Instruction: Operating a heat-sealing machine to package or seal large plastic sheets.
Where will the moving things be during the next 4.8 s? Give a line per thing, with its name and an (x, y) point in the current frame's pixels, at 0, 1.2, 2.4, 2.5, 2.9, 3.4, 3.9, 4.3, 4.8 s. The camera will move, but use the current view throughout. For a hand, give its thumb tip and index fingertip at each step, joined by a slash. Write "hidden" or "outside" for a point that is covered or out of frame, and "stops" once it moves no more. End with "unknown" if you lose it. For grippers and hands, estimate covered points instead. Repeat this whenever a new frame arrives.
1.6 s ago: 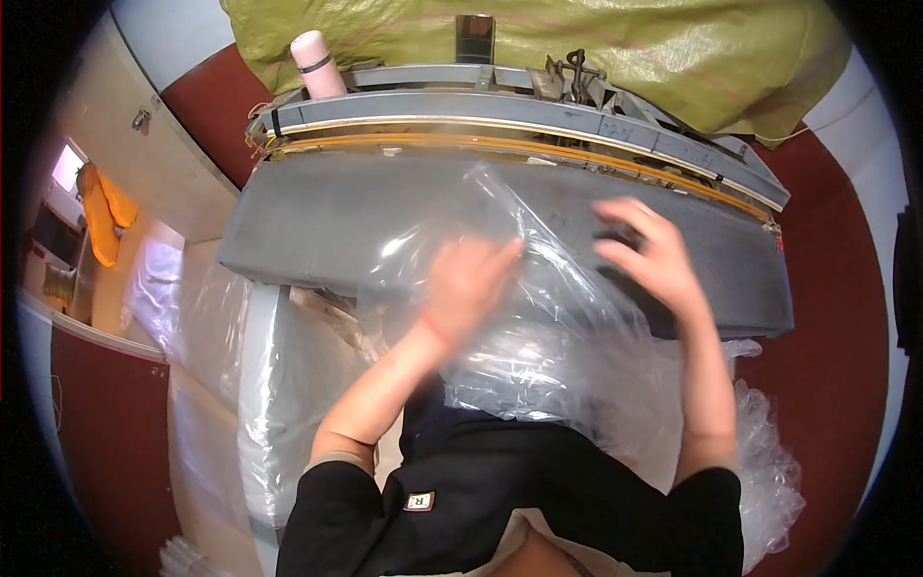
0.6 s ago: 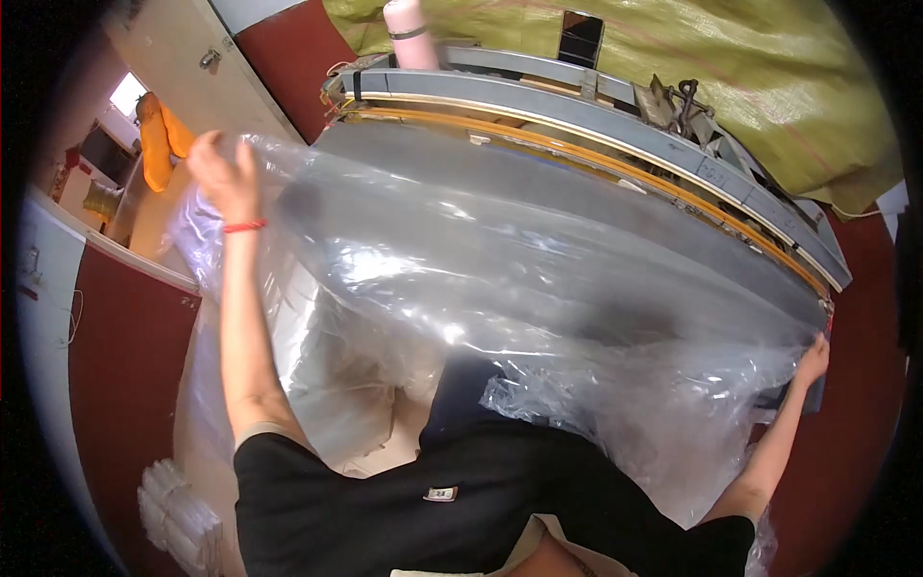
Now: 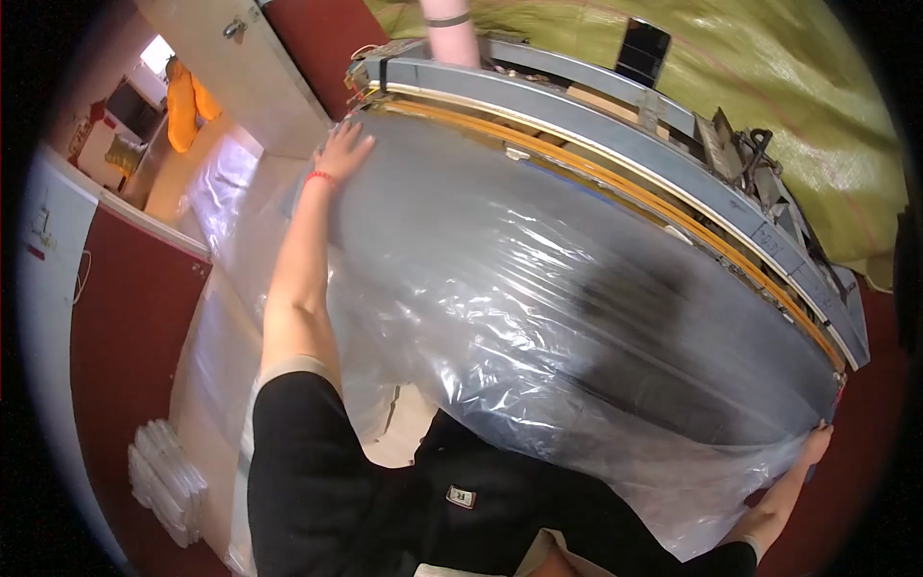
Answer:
large clear plastic sheet: (526, 310) (319, 392) (433, 321) (444, 323) (610, 420) (676, 439) (676, 424) (698, 412) (651, 399)
left hand: (369, 145)/(354, 124) (215, 287)/(213, 286) (191, 400)/(174, 374) (264, 436)/(266, 403) (541, 297)/(573, 224) (724, 347)/(725, 343) (662, 347)/(663, 340) (596, 308)/(595, 307) (512, 258)/(504, 258)
right hand: (826, 417)/(827, 424) (417, 309)/(403, 258) (722, 192)/(716, 165) (703, 249)/(691, 228) (748, 411)/(745, 401) (722, 472)/(750, 447) (766, 352)/(757, 357) (811, 418)/(810, 426) (818, 420)/(816, 423)

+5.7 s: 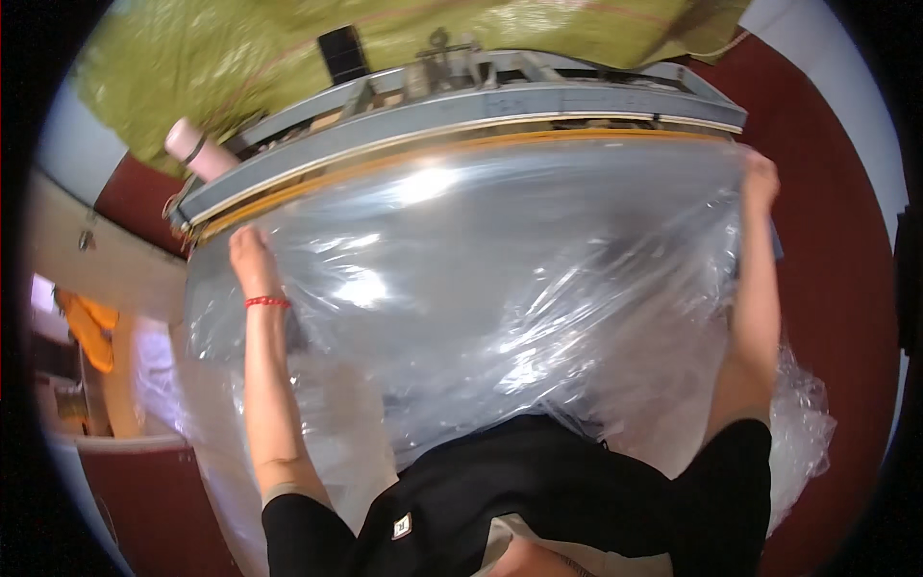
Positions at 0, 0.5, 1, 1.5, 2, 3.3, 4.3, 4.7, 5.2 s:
large clear plastic sheet: (490, 281) (481, 268) (460, 280) (410, 304) (447, 323) (443, 312) (452, 317) stops
left hand: (256, 225)/(263, 223) (248, 206)/(249, 215) (251, 218)/(249, 217) (234, 304)/(224, 300) (310, 325)/(282, 297) (235, 284)/(220, 270) (290, 295)/(285, 278) (295, 300)/(289, 279) (260, 251)/(256, 243)
right hand: (754, 158)/(753, 159) (696, 137)/(697, 144) (691, 120)/(699, 120) (537, 174)/(548, 175) (719, 200)/(726, 207) (728, 208)/(735, 216) unknown

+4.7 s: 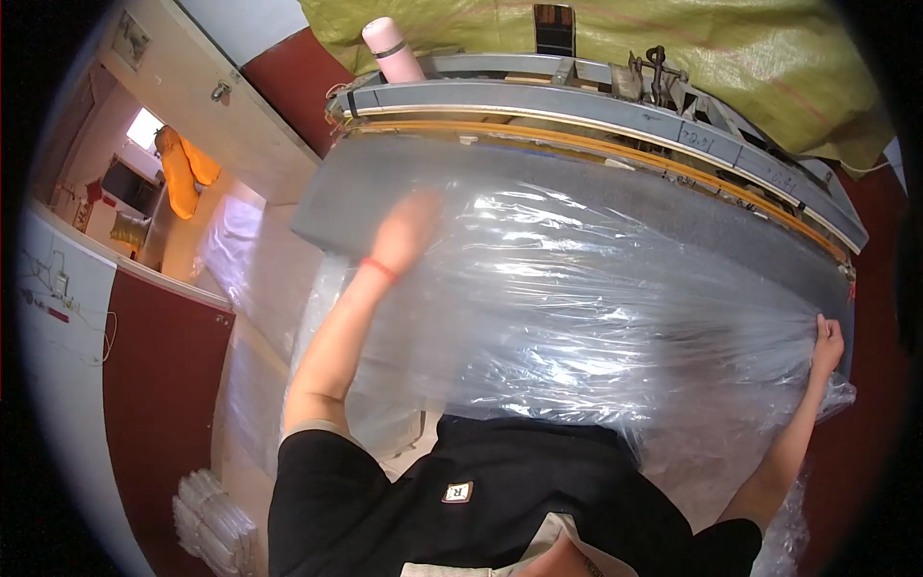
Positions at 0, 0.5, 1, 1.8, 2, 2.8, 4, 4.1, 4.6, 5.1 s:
large clear plastic sheet: (562, 303) (565, 302) (589, 279) (597, 272) (603, 285) (611, 334) (599, 310) (598, 306) (575, 307) (601, 304)
left hand: (435, 221)/(438, 201) (418, 164)/(417, 156) (390, 136)/(390, 141) (373, 130)/(374, 134) (394, 140)/(393, 141) (355, 262)/(365, 269) (585, 227)/(581, 201) (580, 216)/(575, 195) (546, 202)/(540, 200) (462, 372)/(473, 379)
right hand: (824, 316)/(826, 328) (824, 317)/(826, 328) (821, 254)/(821, 258) (826, 241)/(826, 241) (851, 286)/(859, 286) (823, 214)/(819, 210) (686, 228)/(690, 248) (682, 224)/(687, 242) (568, 237)/(558, 191) (761, 199)/(755, 194)

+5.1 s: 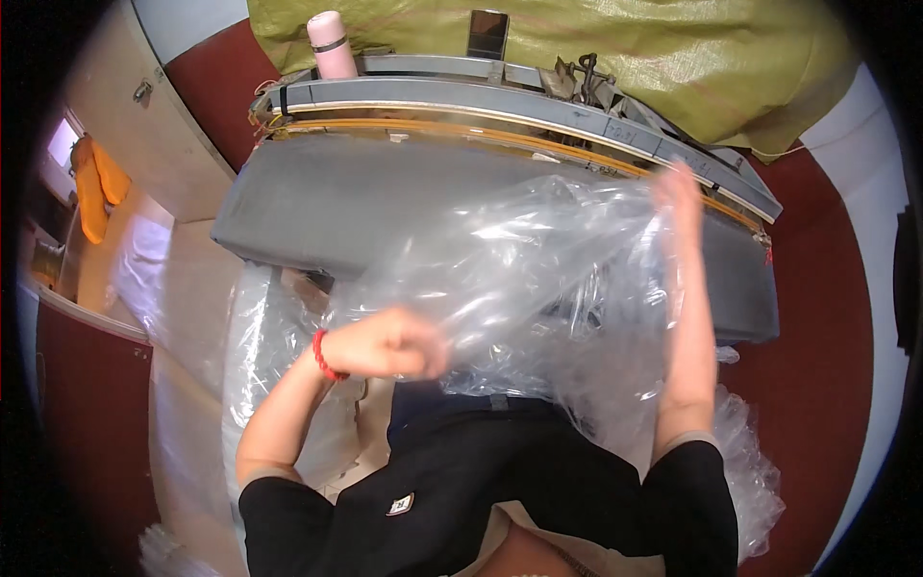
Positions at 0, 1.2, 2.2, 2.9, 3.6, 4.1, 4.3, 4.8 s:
large clear plastic sheet: (534, 288) (553, 306) (605, 312) (552, 313) (576, 316) (537, 328) (507, 321) (484, 311)
left hand: (424, 363)/(437, 368) (251, 169)/(240, 161) (661, 409)/(662, 412) (661, 353)/(663, 362) (646, 407)/(656, 399) (464, 372)/(469, 356) (272, 303)/(279, 285) (342, 244)/(347, 218)
right hand: (681, 181)/(674, 177) (770, 281)/(769, 289) (770, 277)/(762, 281) (771, 277)/(764, 281) stops

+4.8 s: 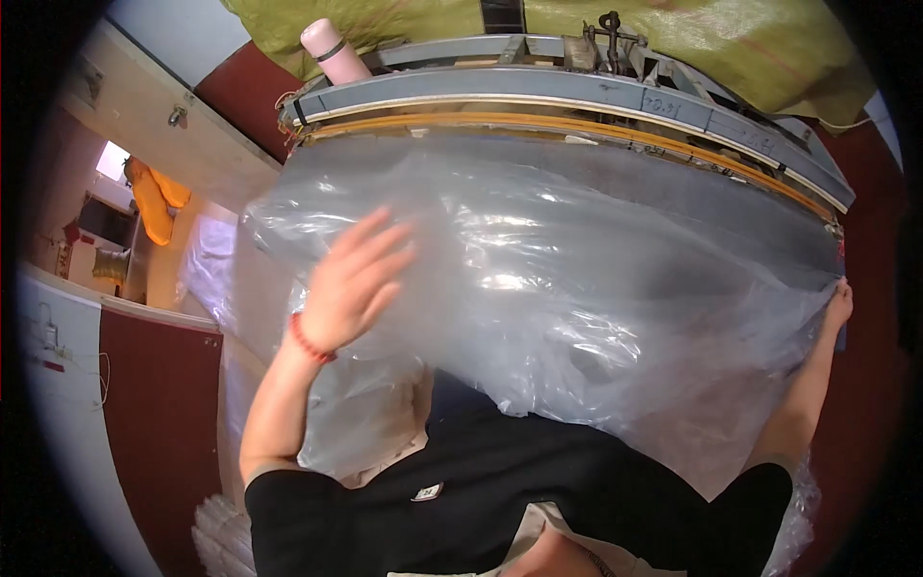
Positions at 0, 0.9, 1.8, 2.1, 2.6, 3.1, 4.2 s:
large clear plastic sheet: (541, 296) (558, 299) (594, 258) (598, 253) (596, 257) (490, 298) (561, 260)
left hand: (355, 260)/(359, 233) (412, 188)/(408, 174) (340, 131)/(342, 138) (341, 130)/(338, 138) (345, 137)/(347, 138) (327, 217)/(326, 211) (213, 166)/(201, 164)
right hand: (840, 274)/(837, 276) (867, 301)/(863, 295) (805, 196)/(804, 202) (810, 199)/(810, 205) (822, 210)/(819, 213) (625, 130)/(630, 95) (856, 320)/(856, 333)

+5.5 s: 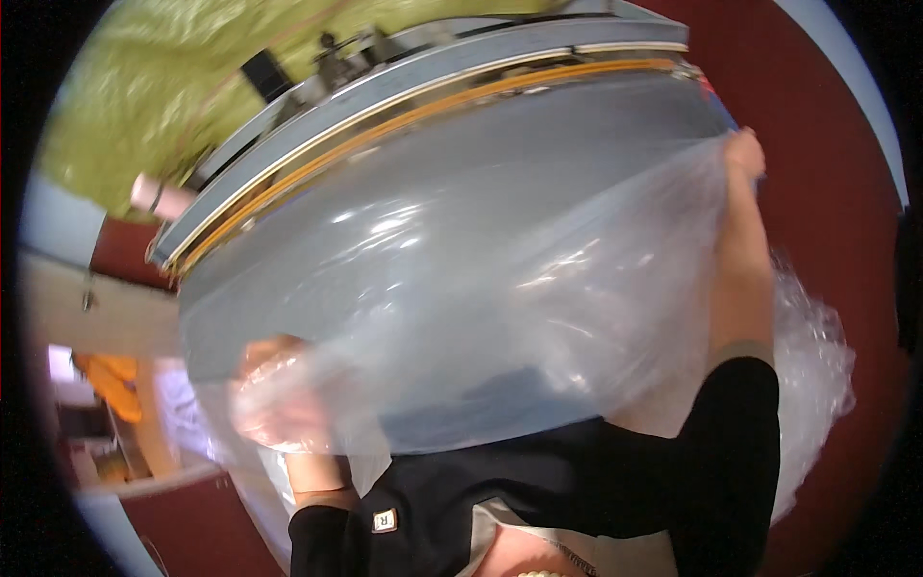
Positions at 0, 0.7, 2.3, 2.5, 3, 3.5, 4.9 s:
large clear plastic sheet: (490, 303) (391, 328) (427, 266) (426, 258) (428, 234) (405, 251) (364, 317)
left hand: (276, 389)/(294, 385) (167, 390)/(164, 388) (204, 255)/(210, 255) (204, 266)/(208, 269) (200, 250)/(206, 254) (202, 261)/(203, 260) (134, 346)/(125, 342)
right hand: (740, 137)/(746, 140) (735, 130)/(745, 135) (747, 96)/(743, 103) (674, 75)/(678, 80) (668, 68)/(671, 73) (671, 63)/(674, 63) (782, 157)/(787, 165)

